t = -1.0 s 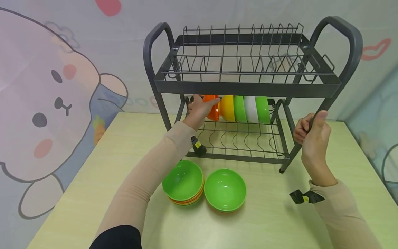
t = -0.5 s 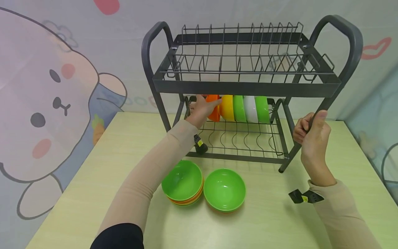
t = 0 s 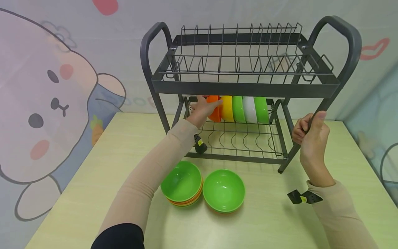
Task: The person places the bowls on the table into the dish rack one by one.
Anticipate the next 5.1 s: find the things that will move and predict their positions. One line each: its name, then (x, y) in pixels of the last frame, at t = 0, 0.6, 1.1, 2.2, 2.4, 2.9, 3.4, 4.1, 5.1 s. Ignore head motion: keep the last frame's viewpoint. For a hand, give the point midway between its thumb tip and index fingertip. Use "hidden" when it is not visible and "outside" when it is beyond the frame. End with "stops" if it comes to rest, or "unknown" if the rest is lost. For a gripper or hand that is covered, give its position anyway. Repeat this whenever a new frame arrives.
left hand: (208, 98) (212, 101) (211, 102) (207, 98) (210, 100) (216, 105) (218, 113) (225, 135) (215, 145)

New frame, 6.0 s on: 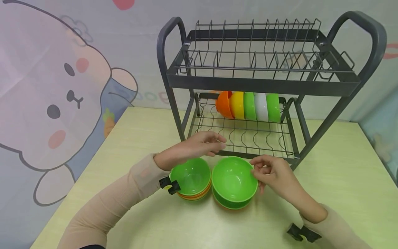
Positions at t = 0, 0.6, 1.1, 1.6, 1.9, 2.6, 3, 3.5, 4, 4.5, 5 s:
green plastic bowl: (235, 179) (239, 166) (241, 159) (242, 154) (239, 144) (228, 129) (224, 124) (216, 118) (215, 115) (213, 112) (210, 107)
left hand: (222, 143) (225, 143) (228, 145) (226, 143) (224, 136) (214, 125) (209, 120) (204, 113) (206, 110) (207, 107) (207, 102)
right hand: (246, 166) (250, 156) (254, 150) (254, 146) (262, 143) (292, 136) (311, 128) (312, 117) (317, 121) stops

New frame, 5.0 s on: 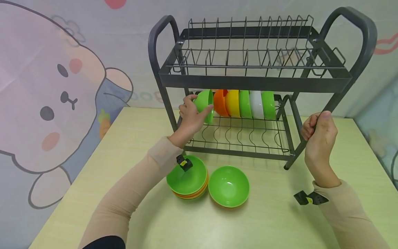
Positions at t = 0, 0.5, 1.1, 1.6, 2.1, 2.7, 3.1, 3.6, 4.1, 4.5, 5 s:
left hand: (202, 102) (202, 99) (203, 96) (205, 96) (206, 96) (207, 96) (208, 96) (207, 96) (206, 97) (206, 97) (206, 94)

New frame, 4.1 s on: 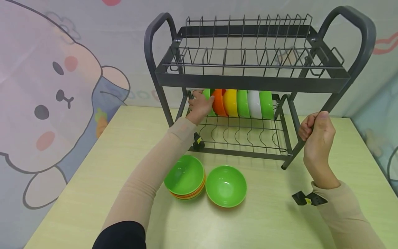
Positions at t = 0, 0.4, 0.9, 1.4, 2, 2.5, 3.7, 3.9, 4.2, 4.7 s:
green plastic bowl: (226, 186) (226, 186) (226, 186) (226, 186) (226, 186) (226, 186) (226, 186) (226, 186) (227, 186) (232, 175)
left hand: (204, 96) (204, 96) (204, 93) (206, 90) (213, 91) (219, 101) (228, 125) (228, 125) (227, 127) (229, 133)

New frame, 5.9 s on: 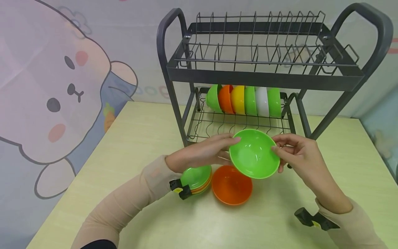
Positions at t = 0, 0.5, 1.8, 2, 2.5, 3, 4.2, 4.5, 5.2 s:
green plastic bowl: (255, 154) (254, 150) (253, 135) (254, 133) (257, 125) (261, 122) (266, 123) (266, 124) (269, 124)
left hand: (235, 138) (236, 139) (235, 125) (237, 123) (241, 116) (248, 114) (257, 113) (259, 113) (264, 115)
right hand: (265, 144) (269, 140) (313, 109) (314, 110) (322, 114) stops

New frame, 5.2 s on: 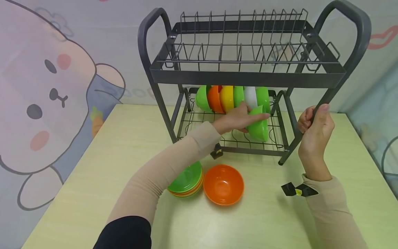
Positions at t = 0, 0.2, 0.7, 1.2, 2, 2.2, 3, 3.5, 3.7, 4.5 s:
green plastic bowl: (258, 123) (258, 123) (260, 124) (262, 125) stops
left hand: (253, 114) (254, 114) (258, 114) (261, 116) (263, 115) (262, 114) (259, 116) (250, 121) (250, 115) (244, 120)

